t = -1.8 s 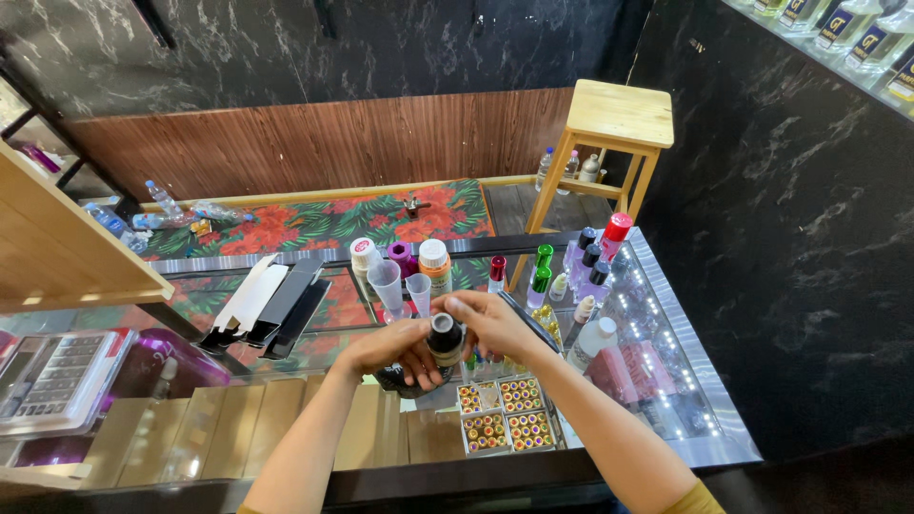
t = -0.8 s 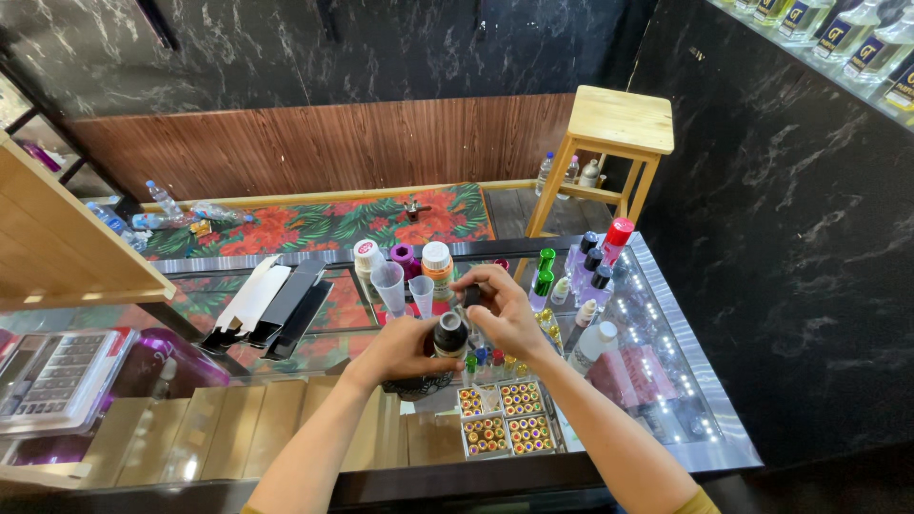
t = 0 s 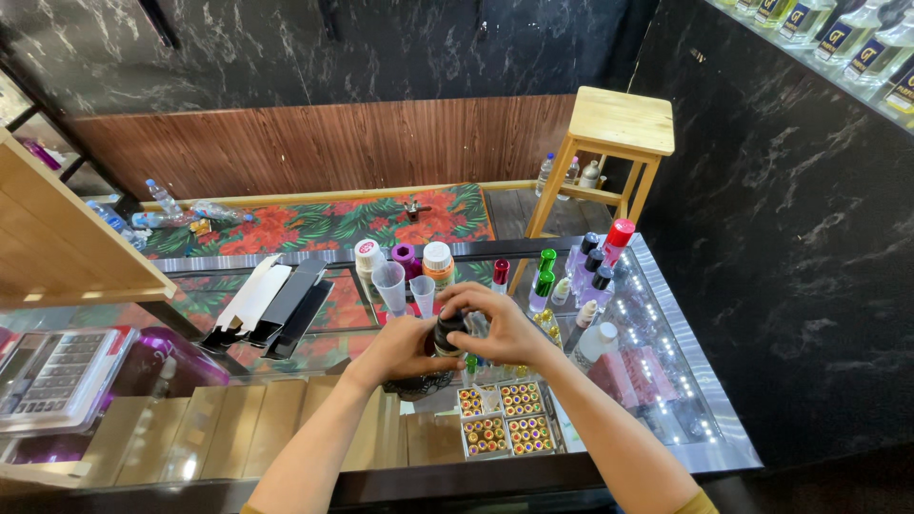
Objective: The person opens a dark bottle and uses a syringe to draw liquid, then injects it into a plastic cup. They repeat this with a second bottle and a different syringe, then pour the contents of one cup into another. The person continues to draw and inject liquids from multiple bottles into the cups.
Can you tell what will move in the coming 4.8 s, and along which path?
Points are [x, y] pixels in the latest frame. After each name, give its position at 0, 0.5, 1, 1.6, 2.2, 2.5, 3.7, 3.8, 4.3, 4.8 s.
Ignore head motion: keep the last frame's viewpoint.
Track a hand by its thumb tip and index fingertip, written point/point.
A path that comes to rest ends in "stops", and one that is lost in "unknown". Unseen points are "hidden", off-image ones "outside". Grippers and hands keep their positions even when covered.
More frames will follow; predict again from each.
dark bottle with label: [447, 341] [447, 340] [448, 340] [448, 337] [447, 340] [447, 339] [448, 341] [449, 341] [462, 317] [464, 311]
black bottle cap: [451, 323] [450, 322] [452, 319] [454, 314] [451, 320] [452, 322] [451, 322] [451, 326] [463, 297] [462, 297]
left hand: [462, 368]/[435, 343] [462, 368]/[435, 343] [462, 368]/[437, 342] [463, 366]/[436, 343] [462, 366]/[436, 341] [461, 366]/[437, 341] [462, 366]/[438, 342] [462, 369]/[438, 344] [447, 354]/[433, 340] [439, 325]/[418, 321]
right hand: [449, 337]/[446, 317] [459, 332]/[450, 315] [461, 331]/[447, 310] [458, 329]/[441, 300] [452, 334]/[443, 303] [451, 343]/[458, 306] [449, 339]/[446, 313] [444, 342]/[454, 315] [456, 310]/[457, 285] [462, 323]/[453, 277]

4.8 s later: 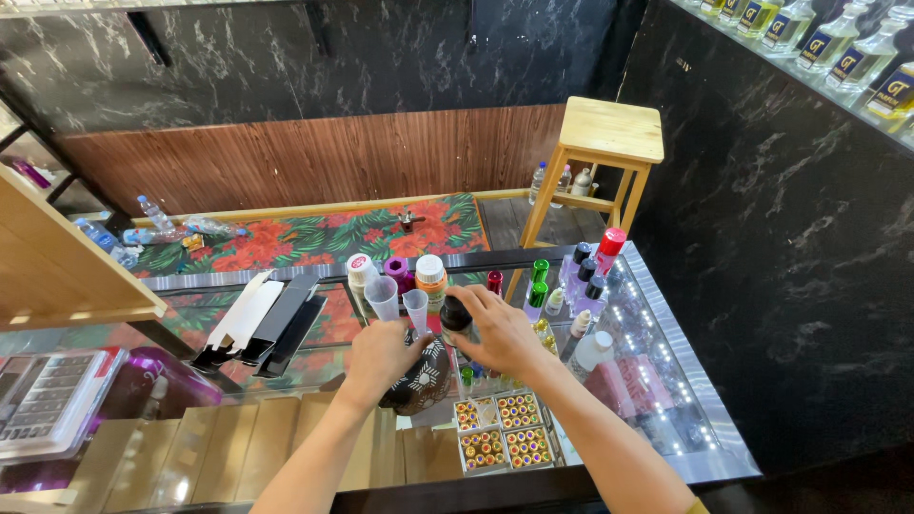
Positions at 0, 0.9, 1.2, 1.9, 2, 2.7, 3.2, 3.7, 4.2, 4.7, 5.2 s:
dark bottle with label: [456, 326] [458, 304] [460, 291] [460, 270] stops
black bottle cap: [454, 310] [457, 287] [461, 274] [460, 259] stops
small clear measuring cup: [416, 307] [421, 307] [422, 307] [429, 308] [433, 312] [458, 311] [461, 291] stops
large clear measuring cup: [383, 298] [383, 298] [383, 298] [383, 298] [383, 298] [383, 301] [410, 307] [424, 313] stops
left hand: [433, 338]/[411, 334] [433, 333]/[422, 335] [434, 332]/[422, 338] [438, 334]/[423, 341] [439, 338]/[423, 346] [415, 333]/[379, 336] [434, 333]/[406, 328] [426, 338]/[422, 317] [443, 332]/[422, 309] stops
right hand: [455, 336]/[445, 289] [454, 327]/[460, 329] [458, 321]/[457, 314] [448, 324]/[454, 293] [432, 338]/[445, 291] [444, 322]/[449, 307] [453, 305]/[461, 279] [465, 297]/[465, 272] [469, 298]/[464, 277] [474, 296]/[465, 277] [477, 297]/[463, 278]

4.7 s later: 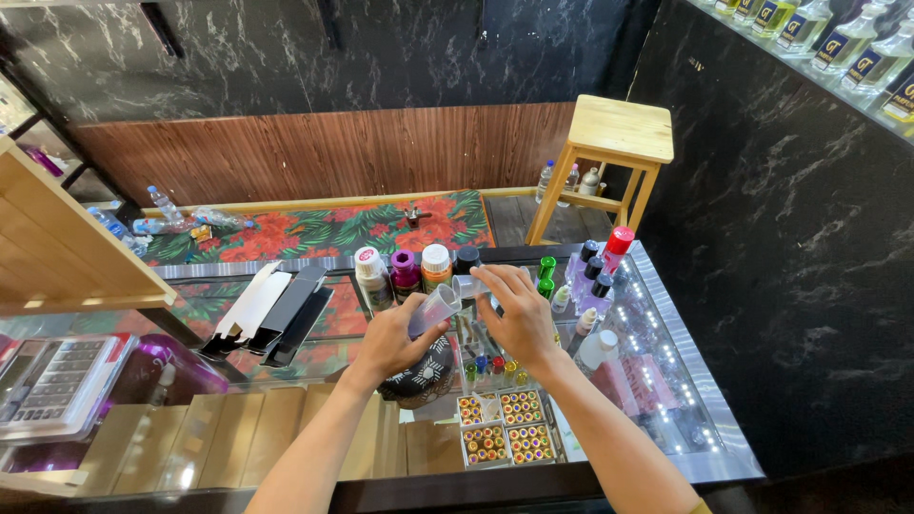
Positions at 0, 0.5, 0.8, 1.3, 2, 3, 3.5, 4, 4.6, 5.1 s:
small clear measuring cup: [471, 287] [471, 288] [470, 288] [470, 287] [471, 286] [475, 286] [461, 295] [460, 295] [451, 289] [451, 289]
large clear measuring cup: [434, 310] [435, 309] [435, 309] [436, 311] [436, 312] [429, 307] [418, 301] [421, 306] stops
left hand: [447, 325]/[431, 305] [446, 326]/[431, 306] [447, 326]/[432, 306] [448, 328]/[432, 307] [449, 329]/[433, 309] [447, 324]/[427, 304] [447, 323]/[420, 308] [434, 345]/[427, 319] [452, 346]/[429, 323] [452, 346]/[424, 329]
right hand: [480, 291]/[472, 273] [483, 293]/[470, 273] [482, 293]/[470, 274] [483, 293]/[469, 273] [483, 292]/[471, 267] [467, 297]/[478, 274] [458, 313]/[462, 289] [466, 323]/[469, 315] [477, 313]/[475, 309] [509, 314]/[520, 316]

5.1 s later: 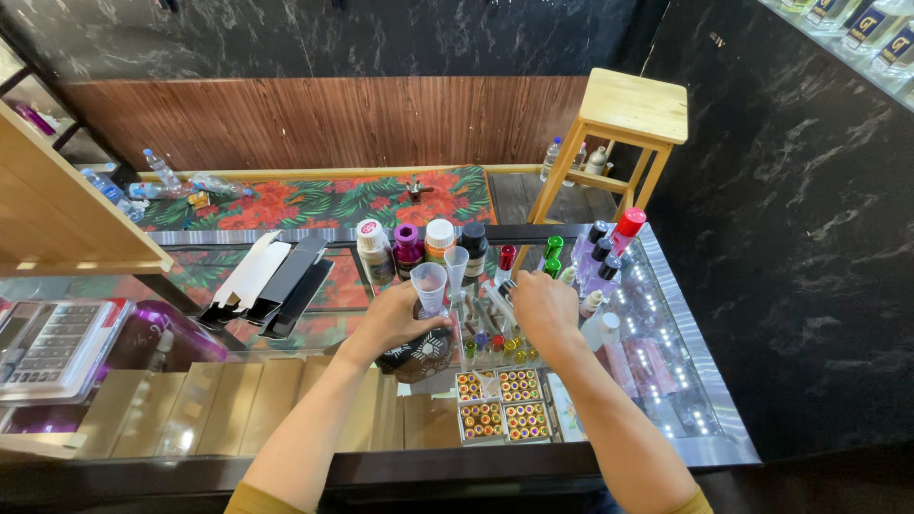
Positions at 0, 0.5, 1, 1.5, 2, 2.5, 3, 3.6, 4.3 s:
large clear measuring cup: [428, 287] [430, 289] [429, 289] [427, 287] [414, 291] [437, 301] [446, 302] stops
black handheld electric mixer: [507, 290] [502, 296] [500, 301] [498, 277] [540, 253] [533, 256] [522, 263] stops
left hand: [455, 324]/[427, 305] [454, 326]/[424, 309] [456, 323]/[425, 305] [447, 314]/[435, 295] [419, 313]/[430, 294] [436, 323]/[435, 298] [453, 325]/[457, 289] stops
right hand: [513, 294]/[523, 296] [504, 307]/[517, 296] [492, 278]/[496, 262] [523, 250]/[495, 249] [576, 249]/[561, 232] [562, 246]/[555, 230] [543, 245]/[541, 232] [532, 245]/[546, 233] [534, 244]/[548, 233]

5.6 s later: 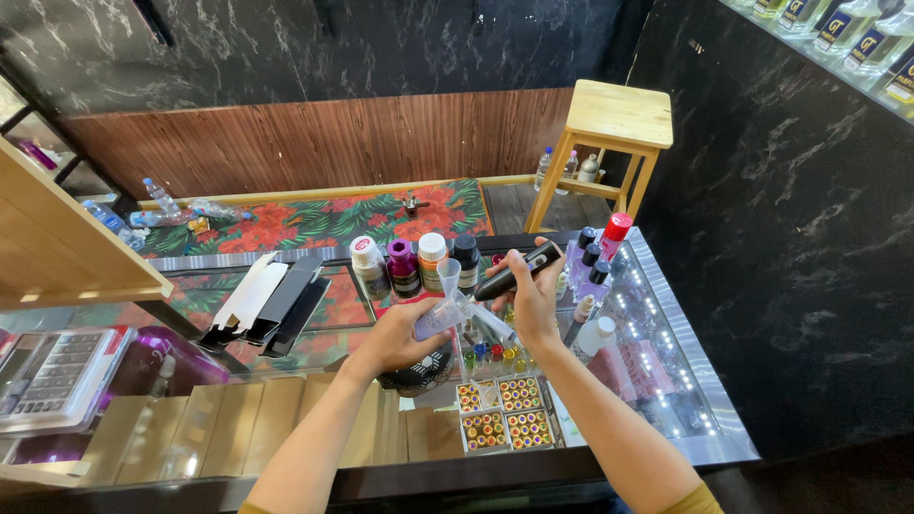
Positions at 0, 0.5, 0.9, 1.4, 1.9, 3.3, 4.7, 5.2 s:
right hand: [515, 255]/[536, 245] [516, 255]/[535, 245] [514, 254]/[535, 245] [515, 254]/[533, 246] [514, 254]/[533, 245] [514, 255]/[532, 247] [538, 257]/[536, 245] [539, 256]/[535, 244]

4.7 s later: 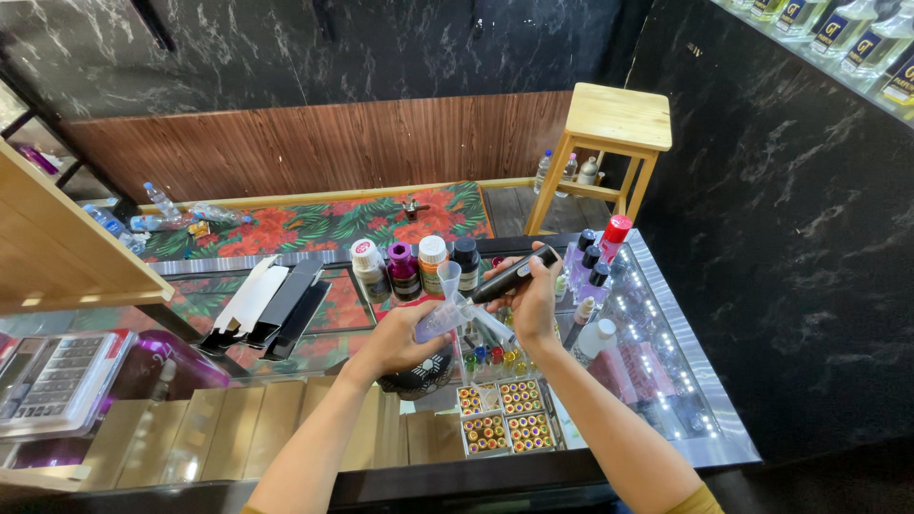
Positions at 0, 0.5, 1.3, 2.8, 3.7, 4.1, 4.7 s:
large clear measuring cup: [441, 320] [442, 319] [441, 318] [433, 308] [420, 307] stops
black handheld electric mixer: [513, 276] [513, 276] [511, 276] [543, 259] [544, 258] [515, 288] [497, 309]
left hand: [451, 340]/[452, 309] [450, 340]/[451, 308] [451, 339]/[452, 307] [442, 334]/[443, 304] [440, 332]/[432, 313] [438, 324]/[428, 304] [432, 346]/[405, 329]
right hand: [538, 259]/[535, 247] [539, 258]/[535, 246] [536, 260]/[534, 247] [569, 248]/[566, 237] [577, 245]/[566, 234] [494, 267]/[496, 244] [492, 319]/[489, 300]

